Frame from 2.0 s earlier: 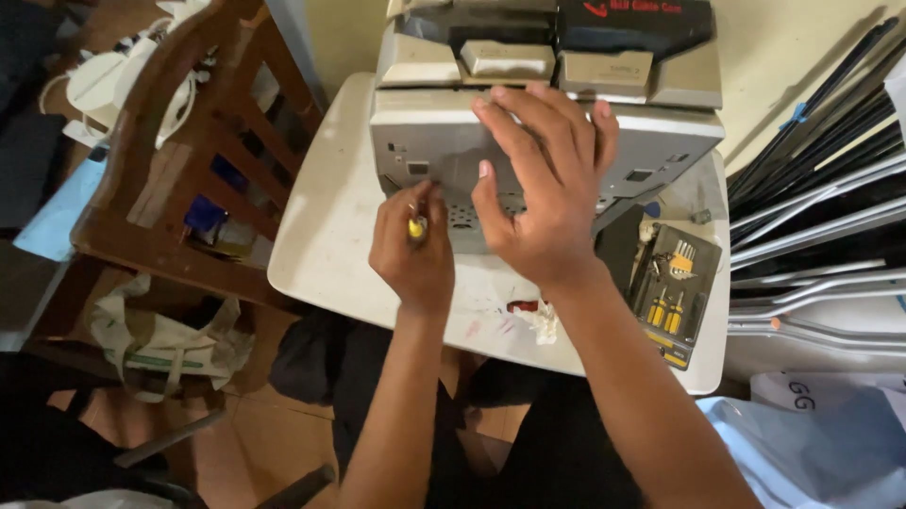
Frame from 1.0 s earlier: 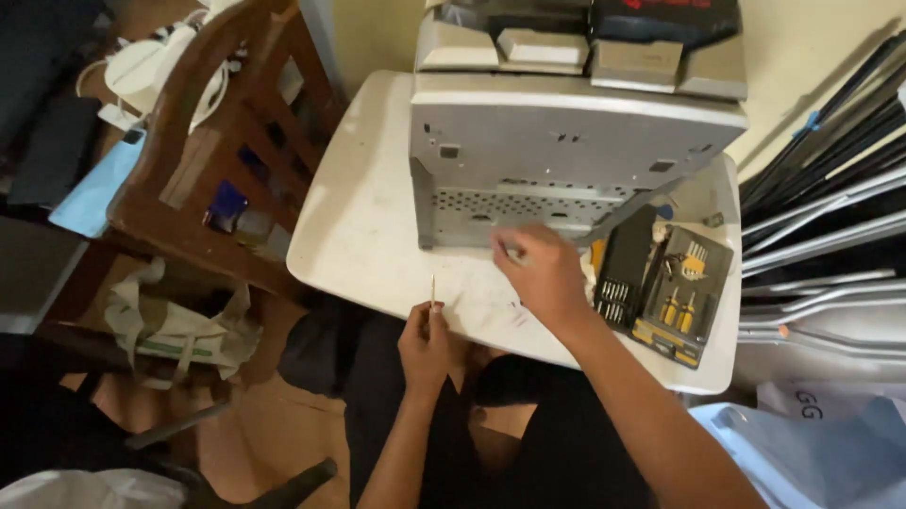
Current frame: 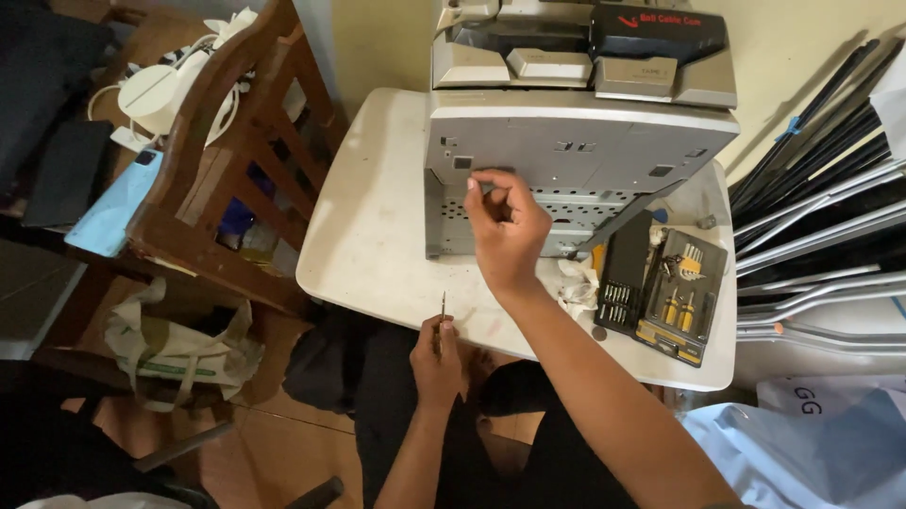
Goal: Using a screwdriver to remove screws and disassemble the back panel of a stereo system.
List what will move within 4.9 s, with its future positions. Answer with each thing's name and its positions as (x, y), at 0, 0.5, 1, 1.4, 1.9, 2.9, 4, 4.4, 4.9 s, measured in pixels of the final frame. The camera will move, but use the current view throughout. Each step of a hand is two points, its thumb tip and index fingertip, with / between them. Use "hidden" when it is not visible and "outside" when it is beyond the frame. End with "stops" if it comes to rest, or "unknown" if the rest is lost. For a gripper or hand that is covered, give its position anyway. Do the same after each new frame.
yellow-handled screwdriver: (440, 325) (439, 326) (440, 324) (439, 324) (427, 301) (453, 206) (442, 209) (437, 207) (443, 214)
left hand: (444, 324)/(452, 321) (446, 327)/(454, 323) (445, 325)/(450, 319) (445, 326)/(452, 322) (448, 282)/(448, 279) (466, 188)/(459, 186) (470, 184)/(466, 184) stops
right hand: (474, 182)/(471, 179) (476, 183)/(476, 185) (469, 173)/(509, 150) (471, 164)/(516, 104) (468, 169)/(518, 106) (490, 164)/(517, 110) (492, 164)/(518, 107) stops

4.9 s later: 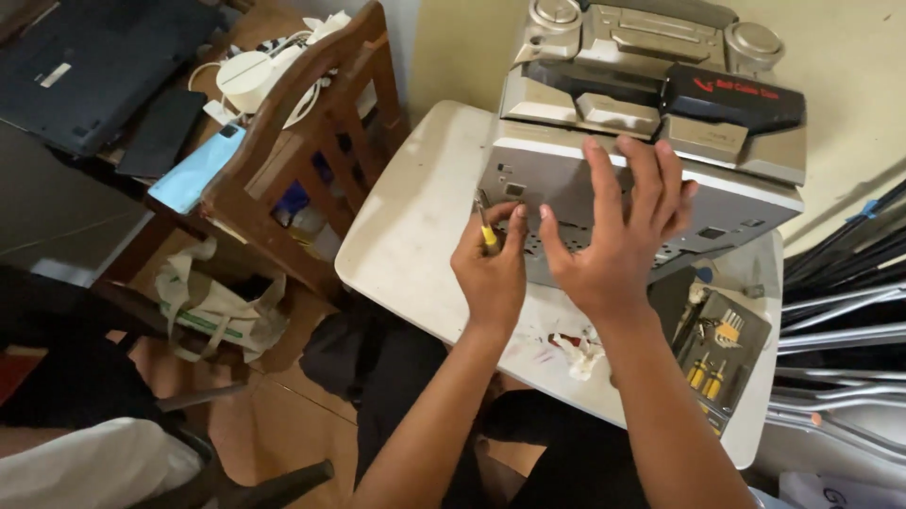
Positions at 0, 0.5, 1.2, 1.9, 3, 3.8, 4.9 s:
yellow-handled screwdriver: (488, 235) (495, 232) (496, 224) (500, 223) (495, 221) (506, 223) (487, 226)
right hand: (550, 199)/(586, 151) (548, 197)/(590, 148) (548, 197)/(586, 146) (551, 202)/(587, 147) (577, 240)/(582, 222) (611, 169)/(583, 128) (521, 203)/(564, 132)

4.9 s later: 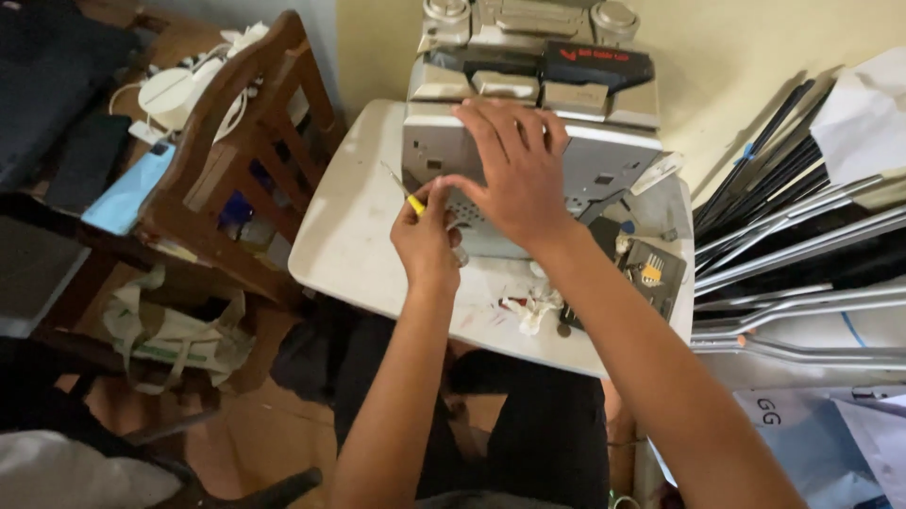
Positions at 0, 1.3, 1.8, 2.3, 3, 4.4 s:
yellow-handled screwdriver: (415, 204) (441, 227) (442, 240) (446, 252) (442, 231) (444, 233)
left hand: (442, 180)/(443, 184) (445, 233)/(433, 193) (443, 231)/(437, 190) (447, 226)/(442, 190) (450, 229)/(435, 189) (442, 227)/(444, 190)
right hand: (438, 178)/(458, 109) (440, 175)/(457, 111) (441, 174)/(458, 111) (442, 174)/(459, 111) (445, 172)/(459, 110) (467, 195)/(465, 194)

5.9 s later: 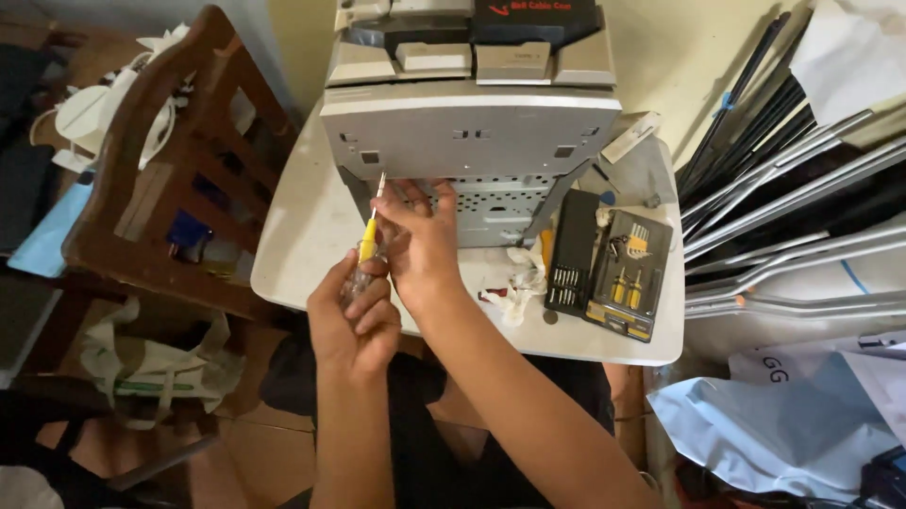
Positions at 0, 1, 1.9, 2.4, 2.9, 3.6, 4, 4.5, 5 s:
yellow-handled screwdriver: (368, 240) (385, 234) (379, 235) (381, 241) (384, 229) (380, 245) (355, 219) (355, 207) (343, 226)
left hand: (356, 250)/(372, 254) (372, 238)/(387, 212) (381, 246)/(380, 204) (395, 240)/(376, 199) (382, 236)/(382, 195) (393, 249)/(374, 198) (384, 199)/(374, 197) (385, 171)/(365, 196) (372, 194)/(350, 220)
right hand: (377, 195)/(427, 178) (397, 182)/(414, 194) (403, 166)/(395, 94) (407, 166)/(389, 94) (402, 162)/(391, 93) (410, 166)/(394, 109) (446, 234)/(446, 220) (439, 209)/(438, 187) (419, 186)/(427, 192)

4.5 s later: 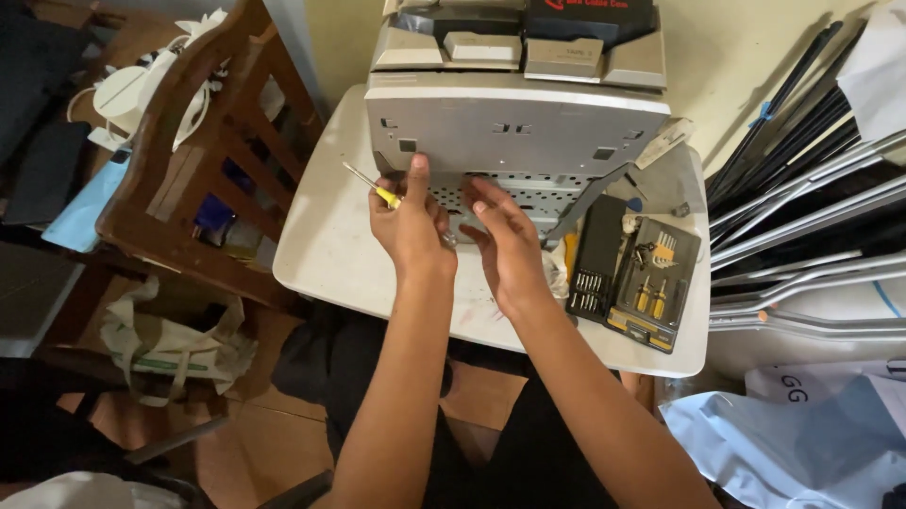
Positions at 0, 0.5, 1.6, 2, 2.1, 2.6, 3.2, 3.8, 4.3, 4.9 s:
yellow-handled screwdriver: (388, 197) (375, 215) (423, 232) (417, 239) (416, 232) (415, 229) (420, 233) (414, 226) (410, 231) (368, 185)
left hand: (421, 162)/(398, 186) (406, 184)/(382, 209) (434, 241)/(418, 198) (432, 248)/(413, 231) (430, 244)/(416, 233) (428, 237)/(412, 221) (437, 231)/(428, 228) (421, 228)/(418, 221) (421, 238)/(412, 210) (422, 162)/(372, 159)
right hand: (472, 203)/(472, 180) (454, 179)/(460, 185) (423, 184)/(421, 175) (419, 178)/(418, 172) (419, 175)/(418, 170) (419, 176)/(422, 173) (426, 172)/(418, 175) (420, 169)/(415, 172) (498, 180)/(495, 182) (582, 161)/(639, 129)

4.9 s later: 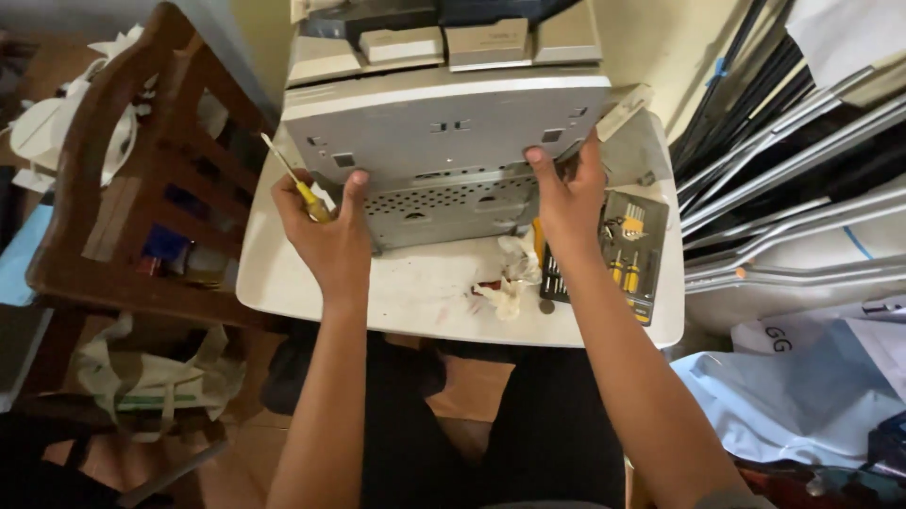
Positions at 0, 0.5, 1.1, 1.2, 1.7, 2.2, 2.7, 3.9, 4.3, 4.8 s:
yellow-handled screwdriver: (310, 199) (316, 197) (355, 258) (358, 257) (429, 273) (436, 269) (436, 268) (420, 263) stops
small silver screw: hidden hidden hidden hidden hidden hidden hidden (464, 188) (448, 160) (444, 163)
left hand: (364, 169)/(311, 172) (361, 175)/(318, 173) (368, 258)/(355, 242) (371, 258)/(356, 241) (430, 266)/(431, 265) (435, 271)/(440, 263) (435, 269)/(439, 262) (420, 267)/(418, 270) stops
right hand: (532, 147)/(587, 105) (539, 150)/(586, 109) (589, 275)/(590, 267) (585, 290)/(583, 284) (608, 282)/(611, 272) (631, 263)/(628, 258) (635, 262)/(640, 258) (468, 196)/(473, 188) (452, 168)/(456, 163) (443, 167)/(448, 163)

